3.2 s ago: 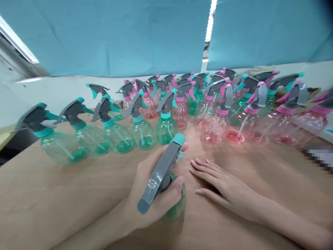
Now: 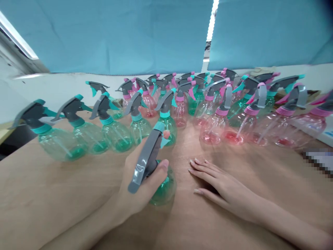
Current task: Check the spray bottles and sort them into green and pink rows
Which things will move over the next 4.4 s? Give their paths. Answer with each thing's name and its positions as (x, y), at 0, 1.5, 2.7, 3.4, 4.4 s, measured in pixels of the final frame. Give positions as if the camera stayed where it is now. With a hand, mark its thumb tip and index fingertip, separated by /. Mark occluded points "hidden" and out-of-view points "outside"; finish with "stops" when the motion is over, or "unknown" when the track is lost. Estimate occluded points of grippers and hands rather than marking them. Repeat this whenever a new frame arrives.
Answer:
left hand: (165, 158)/(167, 135) (167, 163)/(177, 141) unknown
right hand: (197, 192)/(188, 171) (196, 193)/(187, 171) (202, 180)/(190, 173) (201, 180)/(190, 171) unknown

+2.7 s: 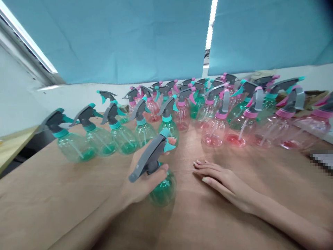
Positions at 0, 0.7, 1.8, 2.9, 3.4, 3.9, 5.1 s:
green spray bottle: hidden (160, 175) (163, 173) hidden (161, 173) (162, 174) (185, 170)

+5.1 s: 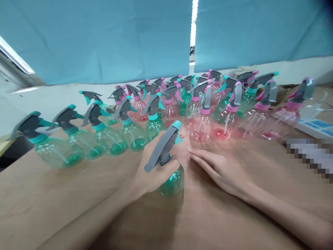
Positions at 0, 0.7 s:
green spray bottle: (169, 168) (177, 165)
left hand: (172, 157)/(177, 148) (192, 153)/(184, 128)
right hand: (198, 161)/(188, 155) (172, 189)/(175, 155)

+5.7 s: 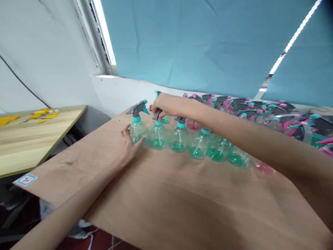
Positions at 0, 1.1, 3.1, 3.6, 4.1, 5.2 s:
pink spray bottle: (266, 162) (266, 162) hidden (221, 186) (217, 187) (213, 189)
left hand: (145, 137)/(129, 124) (216, 182)/(211, 177) unknown

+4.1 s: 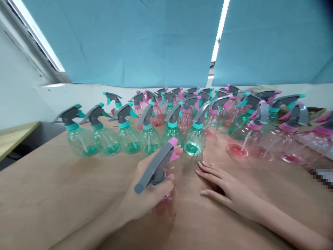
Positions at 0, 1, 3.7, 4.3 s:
left hand: (174, 175)/(184, 154) (173, 175)/(178, 166) (171, 177)/(174, 154) (172, 180)/(179, 155)

